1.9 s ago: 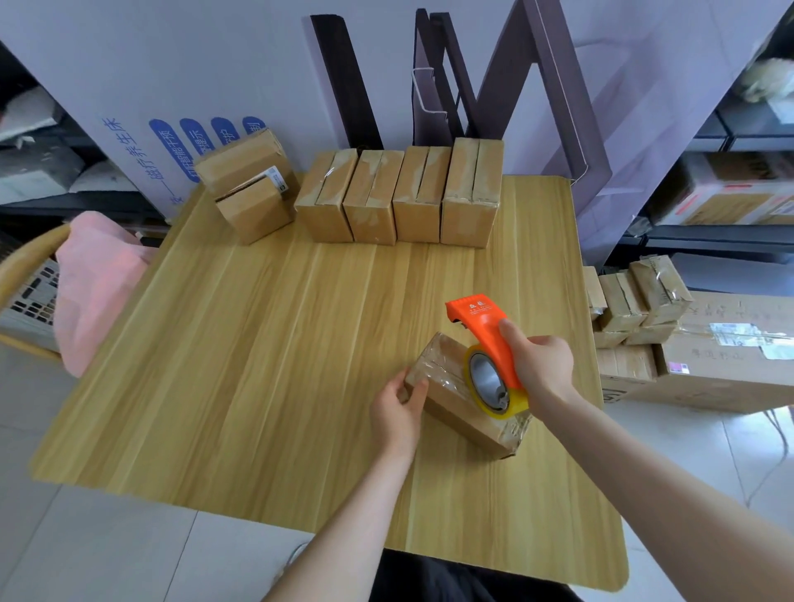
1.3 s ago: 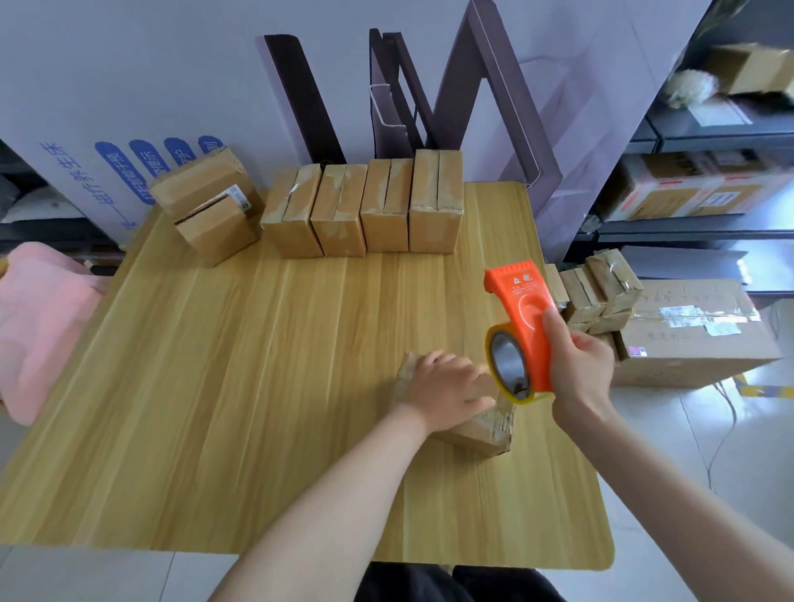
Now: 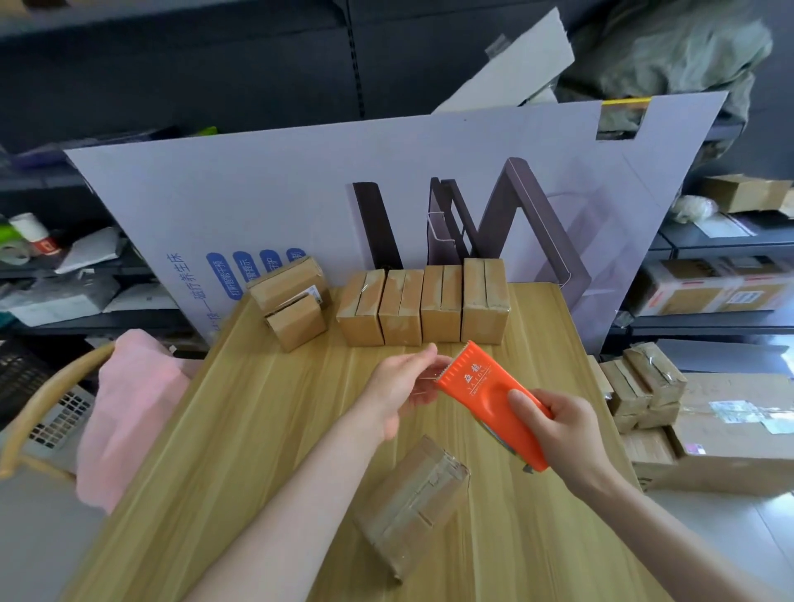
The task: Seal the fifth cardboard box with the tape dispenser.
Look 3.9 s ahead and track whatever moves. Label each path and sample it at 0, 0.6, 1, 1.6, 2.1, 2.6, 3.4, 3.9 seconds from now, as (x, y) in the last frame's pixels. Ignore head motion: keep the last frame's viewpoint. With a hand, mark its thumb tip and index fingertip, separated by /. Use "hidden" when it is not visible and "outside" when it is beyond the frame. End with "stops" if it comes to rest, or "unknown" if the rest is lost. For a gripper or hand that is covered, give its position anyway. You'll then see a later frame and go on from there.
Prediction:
orange tape dispenser: (494, 405) (472, 398) (523, 466) (522, 505) (503, 490) (489, 460) (496, 445) (488, 452)
cardboard box marked 2616: (411, 506) (411, 506) (411, 506) (411, 506) (422, 502) (431, 510) (459, 492) (455, 490)
left hand: (439, 348)/(453, 366) (420, 366)/(426, 357) (401, 395)/(403, 386) (423, 426)/(421, 428) (413, 432)/(392, 416) (421, 450)/(415, 463) (427, 449)/(425, 458) (445, 448)/(448, 426)
right hand: (510, 395)/(508, 417) (481, 392)/(490, 417) (536, 460)/(542, 478) (533, 493)/(544, 515) (512, 479)/(537, 502) (499, 442)/(513, 455) (516, 430)/(512, 469) (508, 441)/(502, 479)

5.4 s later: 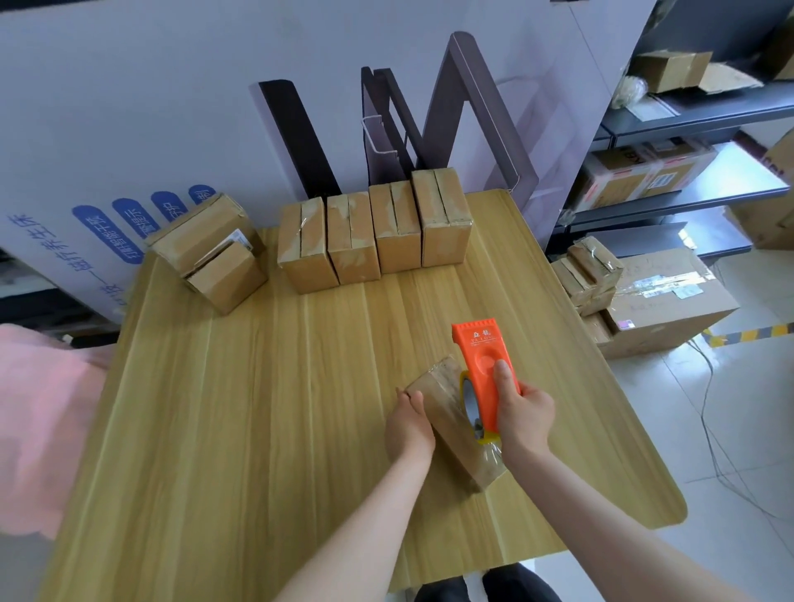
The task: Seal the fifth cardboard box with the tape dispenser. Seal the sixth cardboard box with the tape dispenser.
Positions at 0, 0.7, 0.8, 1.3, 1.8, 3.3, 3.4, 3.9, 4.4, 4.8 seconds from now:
orange tape dispenser: (483, 376) (548, 298) (551, 293) (526, 280) (404, 278) (303, 275) (327, 274) (517, 323) (554, 352) (547, 357)
cardboard box marked 2616: (455, 425) (437, 314) (436, 289) (429, 258) stops
small cardboard box: (227, 277) (227, 277) (227, 277) (227, 277) (227, 277) (261, 303) (277, 319) (431, 371) (474, 418) (462, 418)
left hand: (409, 390)/(392, 384) (426, 314)/(414, 324) (421, 286)/(416, 302) (416, 256)/(412, 271) (319, 334)/(313, 329) (267, 321)/(255, 282) (283, 337)/(266, 297) (438, 394)/(412, 340) (478, 447)/(475, 379) (461, 296)/(482, 320)
right hand: (503, 360)/(500, 403) (569, 283)/(558, 319) (572, 279)/(558, 311) (542, 264)/(538, 294) (415, 260)/(414, 291) (317, 256)/(313, 288) (341, 256)/(336, 287) (534, 299)/(534, 339) (569, 330)/(567, 367) (561, 337)/(559, 366)

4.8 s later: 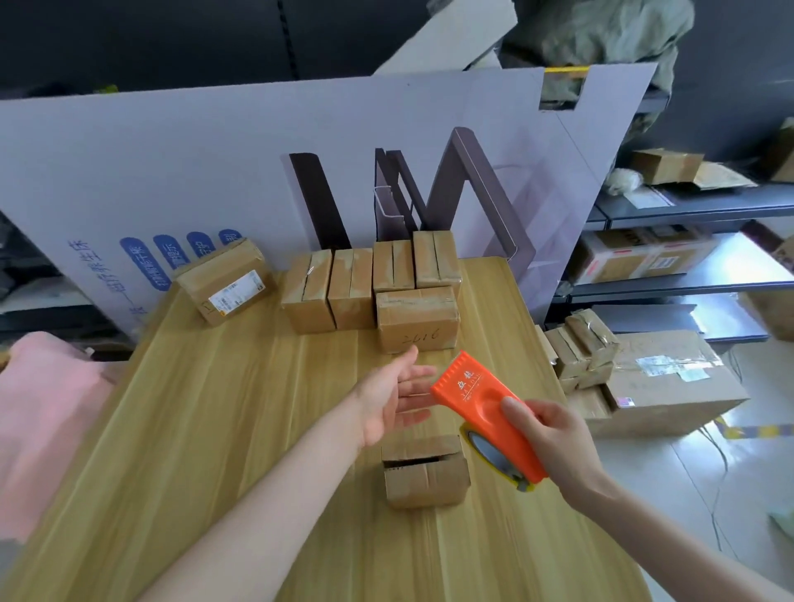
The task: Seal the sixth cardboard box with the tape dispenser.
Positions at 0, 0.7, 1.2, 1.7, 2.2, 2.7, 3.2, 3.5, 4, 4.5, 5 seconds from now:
orange tape dispenser: (488, 417) (501, 371) (490, 365) (518, 399) (504, 452) (485, 444) (474, 451) (471, 452) (474, 454) (491, 460) (505, 457)
left hand: (418, 351)/(439, 376) (447, 326)/(445, 328) (427, 326)/(430, 327) (358, 348)/(363, 341) (350, 446)/(349, 452) (360, 449)/(360, 458) (369, 465)/(369, 472) (374, 467)/(381, 475) (390, 456)/(379, 453) (431, 436)/(431, 447) (429, 433)/(427, 450)
right hand: (501, 399)/(498, 427) (511, 353)/(521, 379) (495, 342)/(518, 374) (518, 372)/(550, 403) (489, 435)/(525, 445) (473, 428)/(505, 426) (468, 434)/(494, 433) (467, 433)/(492, 433) (470, 434)/(498, 436) (489, 449)/(517, 459) (507, 447)/(530, 458)

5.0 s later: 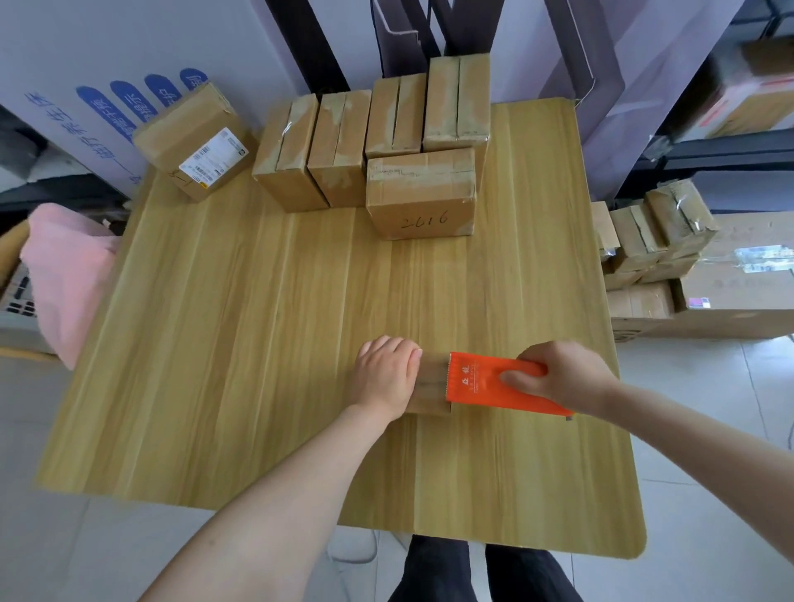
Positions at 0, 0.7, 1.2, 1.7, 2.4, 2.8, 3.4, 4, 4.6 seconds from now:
orange tape dispenser: (500, 382) (489, 380) (492, 376) (486, 351) (448, 347) (454, 360) (449, 373) (499, 397) (504, 382)
small cardboard box: (416, 382) (419, 383) (421, 382) (392, 414) (379, 418) stops
left hand: (411, 345)/(412, 360) (412, 344)/(415, 361) (425, 366)/(418, 355) (376, 323)/(386, 321) (339, 283)/(378, 306) (364, 302)/(395, 311) (358, 303)/(377, 324) (296, 293)/(297, 289) (361, 336)/(359, 338)
right hand: (504, 371)/(531, 386) (485, 349)/(502, 356) (496, 356)/(526, 383) (512, 341)/(502, 359) (475, 340)/(471, 353) (473, 353)/(471, 374) (475, 369)/(470, 375) (517, 386)/(525, 404) (507, 359)/(547, 387)

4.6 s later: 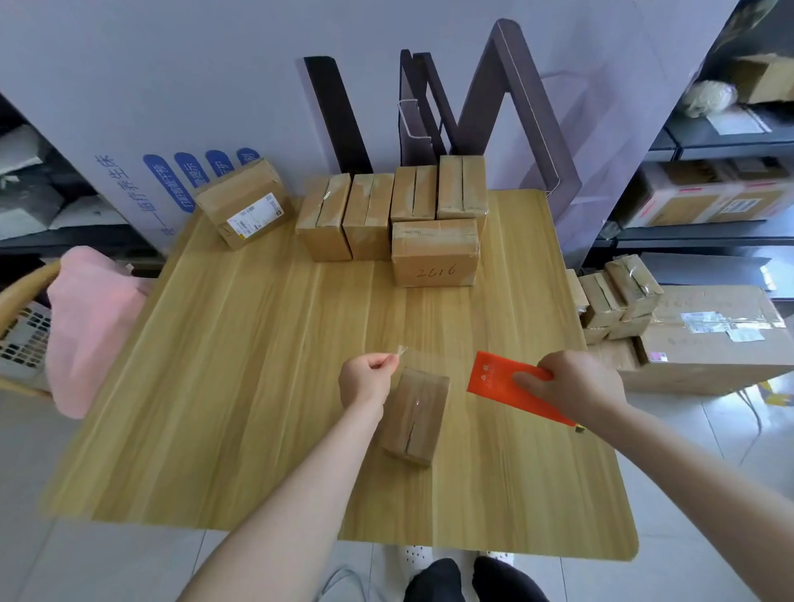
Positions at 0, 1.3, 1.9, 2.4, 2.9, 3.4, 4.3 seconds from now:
orange tape dispenser: (516, 387) (458, 376) (460, 383) (454, 375) (454, 375) (454, 370) (493, 305)
small cardboard box: (414, 416) (422, 411) (425, 405) (435, 408) (436, 410) (434, 411) (442, 403)
left hand: (394, 355)/(394, 356) (405, 384)/(411, 391) (403, 383)/(402, 388) (412, 394)/(414, 372) (416, 390)/(416, 359) (419, 401)/(422, 371) (420, 246)/(444, 248)
right hand: (518, 368)/(549, 390) (462, 362)/(467, 374) (474, 360)/(489, 398) (467, 355)/(483, 391) (467, 353)/(482, 391) (466, 349)/(476, 388) (515, 300)/(510, 306)

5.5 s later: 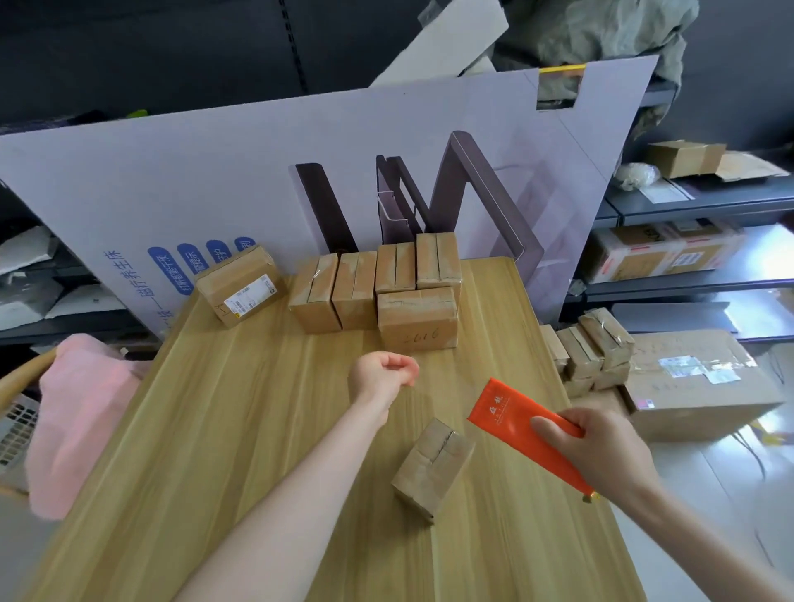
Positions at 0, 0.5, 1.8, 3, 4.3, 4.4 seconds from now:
orange tape dispenser: (527, 434) (522, 460) (497, 491) (477, 429) (467, 430) (467, 429)
small cardboard box: (433, 468) (433, 468) (421, 453) (440, 474) (455, 476) (455, 477)
left hand: (417, 373)/(415, 368) (433, 410)/(432, 407) (432, 413)/(429, 415) (414, 437)/(409, 433) (431, 432)/(443, 442) (430, 427)/(436, 430)
right hand: (536, 420)/(550, 443) (528, 445)/(550, 471) (509, 486)/(518, 512) (489, 422)/(487, 430) (481, 408)/(481, 445) (481, 408)/(481, 445)

